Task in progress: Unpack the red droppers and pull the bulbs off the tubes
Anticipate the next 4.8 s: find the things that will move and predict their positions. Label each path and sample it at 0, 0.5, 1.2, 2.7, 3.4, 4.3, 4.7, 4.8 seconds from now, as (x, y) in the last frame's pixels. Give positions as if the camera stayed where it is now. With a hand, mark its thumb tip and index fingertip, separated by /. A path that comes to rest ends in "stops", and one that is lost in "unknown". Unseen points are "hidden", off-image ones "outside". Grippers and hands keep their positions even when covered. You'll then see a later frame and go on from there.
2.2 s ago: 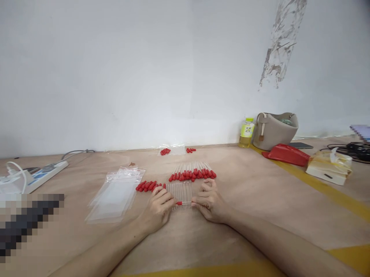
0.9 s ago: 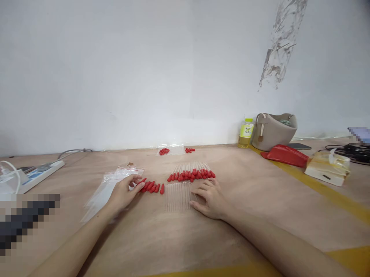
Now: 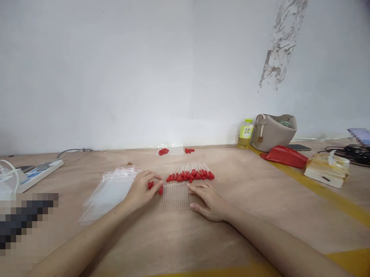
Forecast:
red rubber bulb: (169, 178) (172, 185) (177, 197) (143, 175) (143, 176) (139, 185) (165, 174) (165, 172)
clear glass dropper tube: hidden hidden (188, 197) (197, 186) (191, 195) (189, 198) hidden hidden
left hand: (161, 181)/(161, 180) (189, 176)/(187, 173) (170, 199)/(174, 199) (141, 179)/(145, 173) (143, 180)/(141, 174) (148, 184)/(148, 180) (158, 175)/(160, 173) (163, 173)/(165, 170)
right hand: (193, 207)/(187, 185) (196, 196)/(189, 185) (192, 198)/(188, 188) (203, 189)/(200, 189) (189, 208)/(188, 194) stops

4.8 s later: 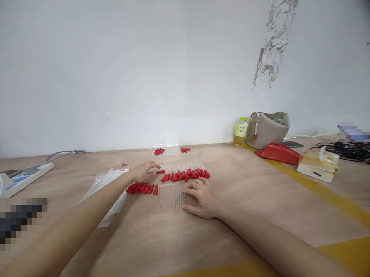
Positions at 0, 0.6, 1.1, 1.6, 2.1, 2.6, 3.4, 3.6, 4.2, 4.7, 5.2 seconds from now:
red rubber bulb: (160, 172) (155, 176) (154, 178) (153, 179) stops
red rubber bulb: (164, 179) (164, 179) (163, 179) (159, 171) (171, 200) (172, 206) (143, 180) (131, 175) (138, 185) hidden hidden
clear glass dropper tube: hidden hidden (169, 169) (163, 163) (181, 198) (180, 206) (193, 187) (192, 186) (186, 195) (186, 196) hidden
left hand: (157, 174)/(160, 170) (154, 178)/(155, 177) (164, 177)/(159, 178) (162, 171)/(156, 175) (166, 203)/(165, 205) (172, 207)/(171, 207) (142, 184)/(145, 180) (131, 178)/(134, 173) (149, 182)/(148, 181) (153, 185)/(154, 185) (179, 171)/(174, 175)
right hand: (184, 209)/(181, 193) (184, 209)/(182, 193) (184, 207)/(181, 191) (184, 204)/(184, 183) (185, 203)/(181, 193) (186, 206)/(186, 208) (196, 187)/(192, 187) (198, 188)/(195, 188) (186, 203)/(186, 192) (186, 209)/(184, 190) (189, 211)/(184, 188)

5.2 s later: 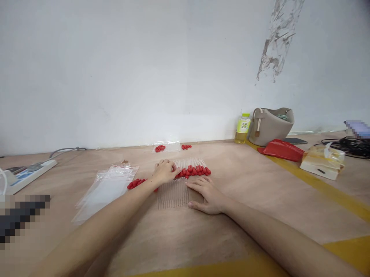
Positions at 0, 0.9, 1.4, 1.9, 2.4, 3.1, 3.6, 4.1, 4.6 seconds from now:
red rubber bulb: (169, 180) (172, 192) (173, 197) (175, 202) (132, 168) (131, 180) stops
clear glass dropper tube: hidden (187, 190) (184, 197) (183, 202) (194, 182) (188, 190) (189, 193) hidden hidden
red rubber bulb: hidden (168, 175) (168, 175) (168, 175) (168, 175) (168, 175) (168, 175) (168, 175) (167, 166)
left hand: (180, 168)/(175, 172) (166, 196)/(166, 198) (173, 202)/(175, 196) (173, 203)/(172, 204) (133, 172)/(136, 167) (132, 174)/(132, 178) (129, 176)/(128, 180) (169, 171)/(164, 174) (168, 169)/(166, 171)
right hand: (190, 207)/(185, 185) (188, 200)/(188, 179) (187, 199)/(181, 195) (188, 201)/(186, 202) (199, 184)/(197, 185) (186, 202)/(189, 189) (189, 203)/(187, 181) (199, 184)/(193, 179) (200, 182)/(198, 169)

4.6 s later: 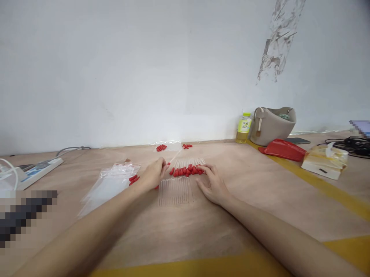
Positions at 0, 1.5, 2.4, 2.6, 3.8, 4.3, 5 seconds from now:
red rubber bulb: (168, 165) (157, 178) (134, 175) (134, 178) hidden hidden hidden
clear glass dropper tube: (175, 156) (196, 178) (190, 189) (189, 190) (192, 190) hidden hidden
red rubber bulb: hidden (171, 172) (171, 172) (171, 172) hidden (170, 188) (176, 198)
clear glass dropper tube: hidden hidden hidden hidden (174, 161) (183, 189) (184, 199)
left hand: (168, 167)/(166, 169) (154, 181)/(158, 177) (135, 175)/(131, 175) (133, 174)/(132, 175) (171, 166)/(167, 170) (167, 189)/(166, 189) (175, 199)/(176, 199)
right hand: (199, 180)/(198, 168) (200, 179)/(195, 178) (188, 197)/(190, 188) (187, 198)/(190, 187) (197, 181)/(192, 180) (188, 193)/(186, 182) (188, 198)/(187, 200)

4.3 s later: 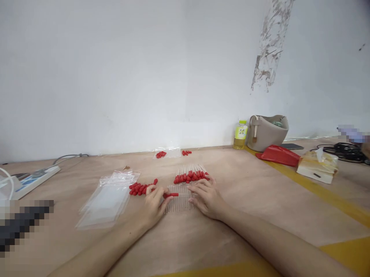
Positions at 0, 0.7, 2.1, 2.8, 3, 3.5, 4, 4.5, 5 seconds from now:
red rubber bulb: (172, 195) (179, 205) (158, 196) (138, 180) (135, 183) (134, 183) (134, 184) hidden hidden
clear glass dropper tube: (185, 195) (186, 205) (199, 191) (198, 190) (195, 194) (194, 196) (194, 196) hidden hidden
left hand: (169, 196)/(168, 196) (178, 206)/(178, 206) (156, 198)/(161, 198) (137, 182)/(135, 178) (135, 182)/(132, 181) (131, 180)/(131, 182) (130, 179)/(129, 178) (177, 182)/(171, 180) (168, 183)/(166, 185)
right hand: (190, 199)/(188, 188) (190, 205)/(189, 207) (199, 193)/(195, 196) (199, 191)/(197, 192) (194, 197)/(194, 192) (192, 201)/(194, 193) (192, 200)/(193, 189) (194, 195)/(194, 186) (197, 190)/(195, 181)

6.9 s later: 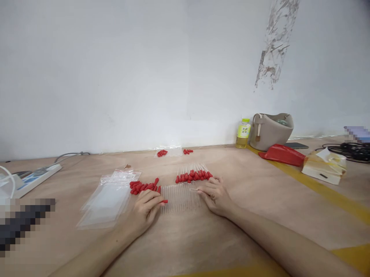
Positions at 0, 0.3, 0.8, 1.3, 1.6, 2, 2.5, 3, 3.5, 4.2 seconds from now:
red rubber bulb: (164, 202) (139, 173) (137, 179) (130, 178) hidden hidden hidden hidden hidden hidden
glass dropper with red bulb: hidden hidden (178, 179) (178, 179) (178, 179) (177, 177) (176, 174) (177, 199) (181, 199) (183, 207)
left hand: (164, 202)/(169, 201) (137, 177)/(142, 170) (136, 180)/(133, 179) (130, 177)/(132, 178) (156, 182)/(152, 185) (186, 181)/(187, 175) (173, 178)/(178, 174) (161, 200)/(172, 196) (167, 205)/(176, 198) (177, 210)/(177, 210)
right hand: (199, 193)/(196, 195) (207, 185)/(203, 185) (202, 190)/(199, 192) (195, 197)/(198, 194) (200, 189)/(197, 186) (203, 187)/(197, 180) (202, 187)/(197, 179) (197, 195)/(194, 179) (193, 200)/(189, 198) (193, 207)/(191, 208)

